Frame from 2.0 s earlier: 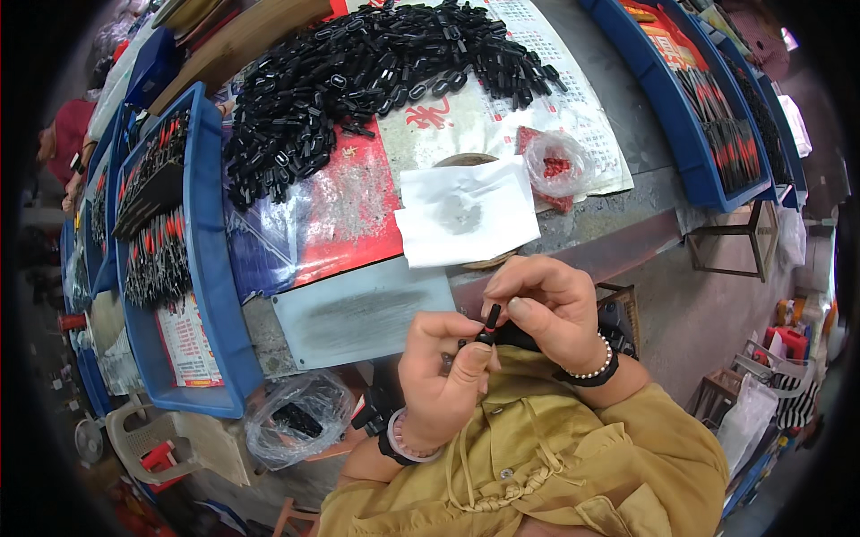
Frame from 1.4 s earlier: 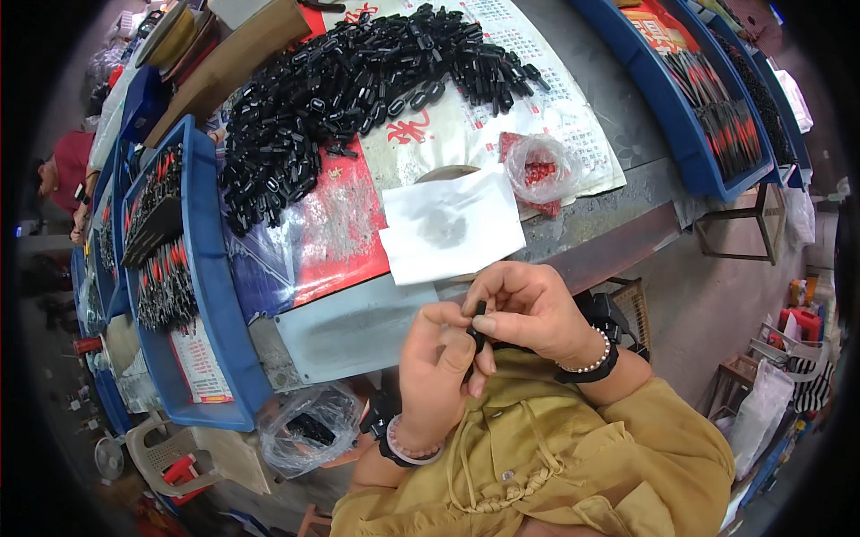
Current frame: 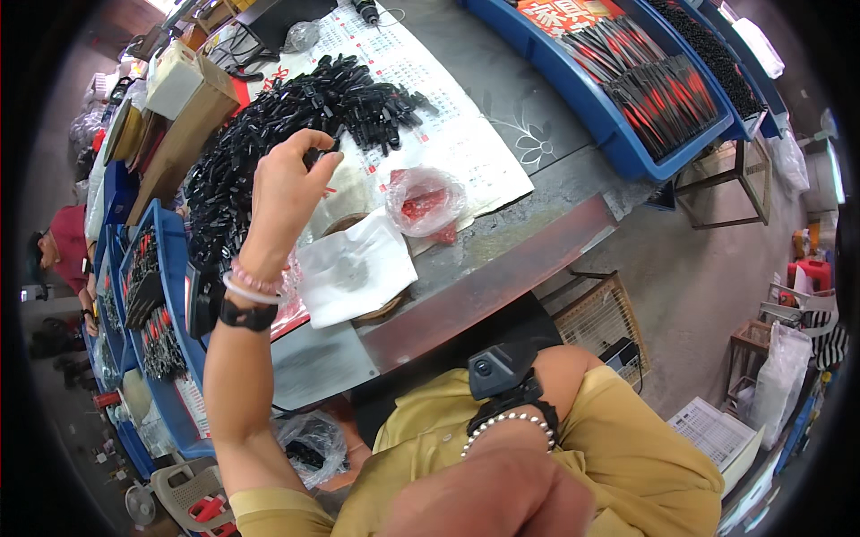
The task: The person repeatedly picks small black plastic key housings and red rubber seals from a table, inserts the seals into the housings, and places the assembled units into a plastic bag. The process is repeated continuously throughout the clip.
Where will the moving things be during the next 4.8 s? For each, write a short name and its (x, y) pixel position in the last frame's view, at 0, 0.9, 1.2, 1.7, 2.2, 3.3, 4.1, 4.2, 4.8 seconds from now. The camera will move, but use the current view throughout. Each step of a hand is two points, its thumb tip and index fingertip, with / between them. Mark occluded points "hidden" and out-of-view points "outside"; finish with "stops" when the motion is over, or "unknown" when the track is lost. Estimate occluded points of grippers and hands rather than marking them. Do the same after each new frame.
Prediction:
black plastic key housing: (320, 153) (274, 209) (336, 324) (369, 357) (370, 365) (362, 362) (348, 279) (343, 281) (366, 352)
left hand: (334, 157)/(324, 148) (290, 198)/(287, 190) (337, 342)/(321, 325) (349, 365)/(365, 354) (356, 367)/(372, 360) (350, 368)/(363, 355) (343, 290)/(341, 276) (339, 291)/(336, 275) (358, 365)/(347, 348)
right hand: outside outside (380, 339)/(367, 296) (374, 334)/(369, 332) (434, 218)/(431, 206) (448, 185)/(445, 178) (443, 305)/(439, 301) (444, 304)/(440, 300) (382, 328)/(372, 323)

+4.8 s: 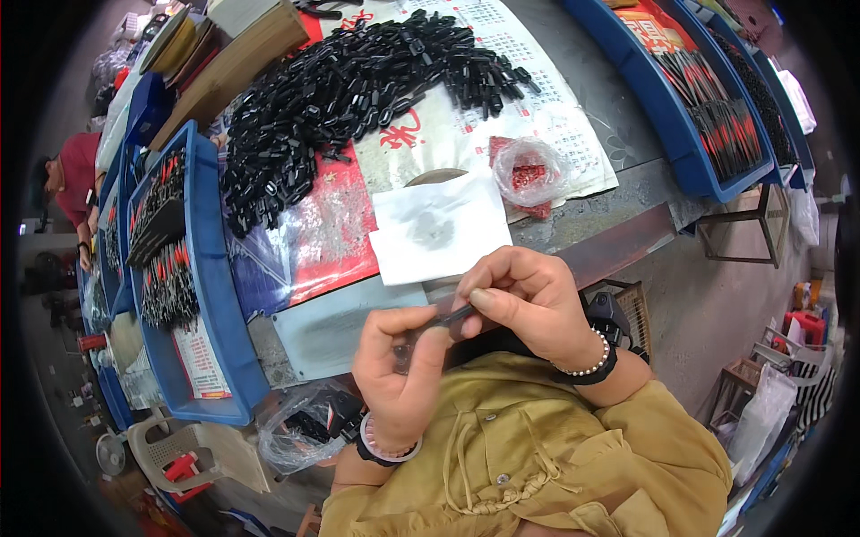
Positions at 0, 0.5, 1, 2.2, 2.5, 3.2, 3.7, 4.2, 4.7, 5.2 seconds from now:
black plastic key housing: (451, 318) (454, 347) (461, 343) (447, 333) (446, 328) (431, 329) (353, 283) hidden hidden hidden
black plastic key housing: hidden hidden hidden hidden hidden hidden hidden (404, 110) (471, 319) (448, 346)
red rubber seal: hidden hidden (468, 324) (446, 338) (444, 330) hidden hidden hidden hidden hidden
left hand: (437, 332)/(425, 312) (459, 357)/(437, 346) (472, 355)/(455, 324) (437, 350)/(426, 336) (430, 335)/(432, 324) (425, 320)/(457, 297) (363, 223)/(385, 200) (404, 117)/(389, 108) (482, 337)/(484, 320) (455, 360)/(468, 338)
right hand: (479, 293)/(464, 287) (471, 337)/(469, 330) (471, 339)/(475, 329) (468, 337)/(456, 322) (469, 312)/(455, 291) (454, 318)/(442, 308) (519, 270)/(508, 266) (557, 282)/(549, 278) (503, 327)/(488, 301) (570, 251)/(559, 236)

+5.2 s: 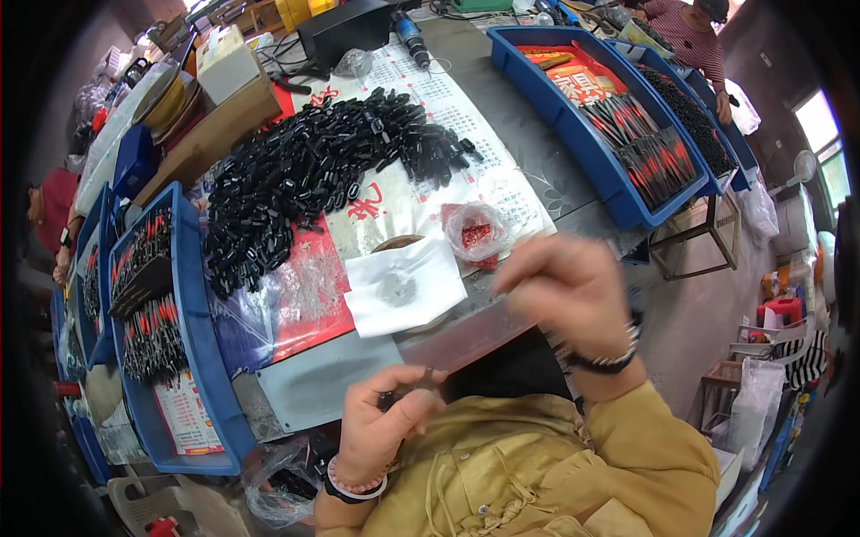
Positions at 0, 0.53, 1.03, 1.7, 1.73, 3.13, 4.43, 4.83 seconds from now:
black plastic key housing: (421, 384) (420, 381) (422, 378) (424, 388) (425, 389) hidden (427, 368) (443, 384)
red rubber seal: hidden hidden hidden hidden hidden (480, 231) (428, 356) (452, 365)
left hand: (428, 395)/(437, 376) (423, 391)/(431, 375) (422, 388)/(426, 374) (422, 398)/(428, 386) (422, 397)/(428, 386) (385, 313)/(395, 294) (428, 382)/(421, 364) (453, 398)/(437, 363)
right hand: (508, 288)/(499, 278) (485, 235)/(482, 228) (476, 239)/(481, 235) (483, 238)/(481, 233) (483, 239)/(482, 232) (494, 234)/(489, 229) (441, 357)/(432, 347) (455, 374)/(460, 366)

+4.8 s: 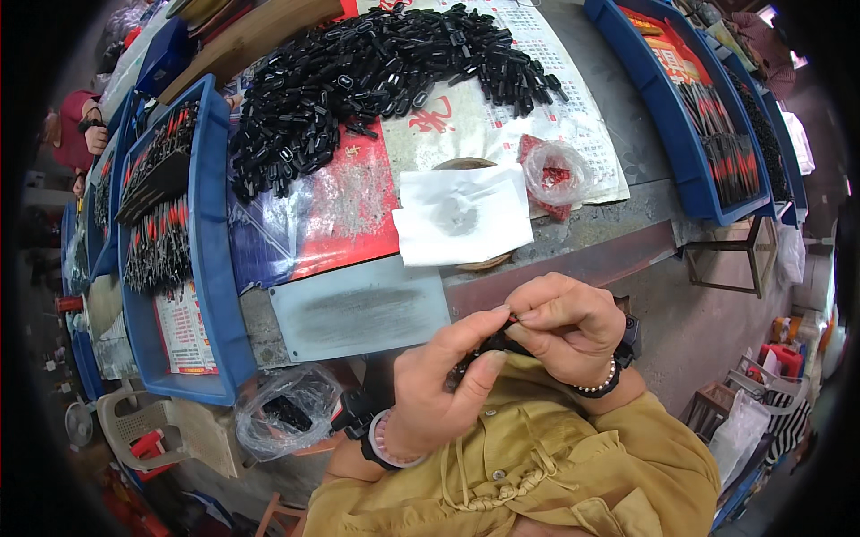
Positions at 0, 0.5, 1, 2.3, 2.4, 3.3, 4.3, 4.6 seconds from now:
black plastic key housing: (494, 338) (499, 331) (504, 332) (483, 320) (479, 318) hidden (442, 324) (456, 344)
red rubber seal: (512, 318) (500, 327) (504, 332) (482, 321) (477, 321) hidden hidden hidden
left hand: (500, 356)/(492, 311) (491, 352)/(476, 325) (497, 347)/(485, 326) (470, 334)/(465, 314) (467, 332)/(462, 313) (437, 309)/(435, 296) (428, 319)/(434, 316) (437, 351)/(442, 343)
right hand: (511, 329)/(522, 321) (520, 350)/(524, 333) (526, 343)/(527, 333) (507, 327)/(498, 317) (503, 328)/(494, 316) (468, 320)/(467, 308) (474, 338)/(467, 327) (502, 333)/(491, 322)

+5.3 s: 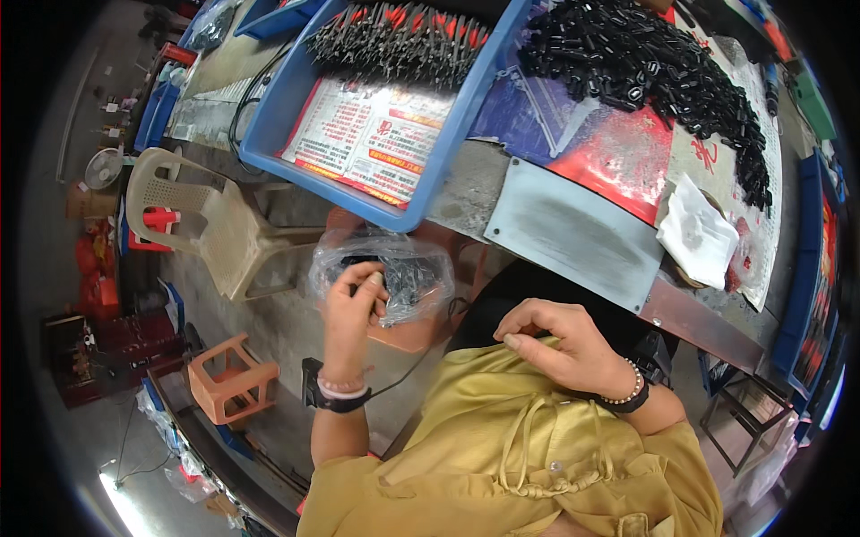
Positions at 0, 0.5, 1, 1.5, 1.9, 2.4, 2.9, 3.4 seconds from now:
clear plastic bag of black housings: (382, 277) (350, 285) (369, 278) (367, 282) (357, 283) (377, 282) (354, 275) (354, 275)
left hand: (377, 275)/(382, 267) (347, 272)/(334, 259) (395, 283)/(368, 256) (386, 279)/(387, 271) (382, 280)/(385, 275) (415, 307)/(406, 285) (605, 286)/(611, 270) (742, 186)/(741, 175)
right hand: (515, 340)/(510, 332) (501, 339)/(499, 331) (525, 346)/(521, 335) (539, 361)/(534, 350) (527, 363)/(523, 352) (529, 359)/(527, 349) (625, 359)/(618, 348) (684, 374)/(679, 370)

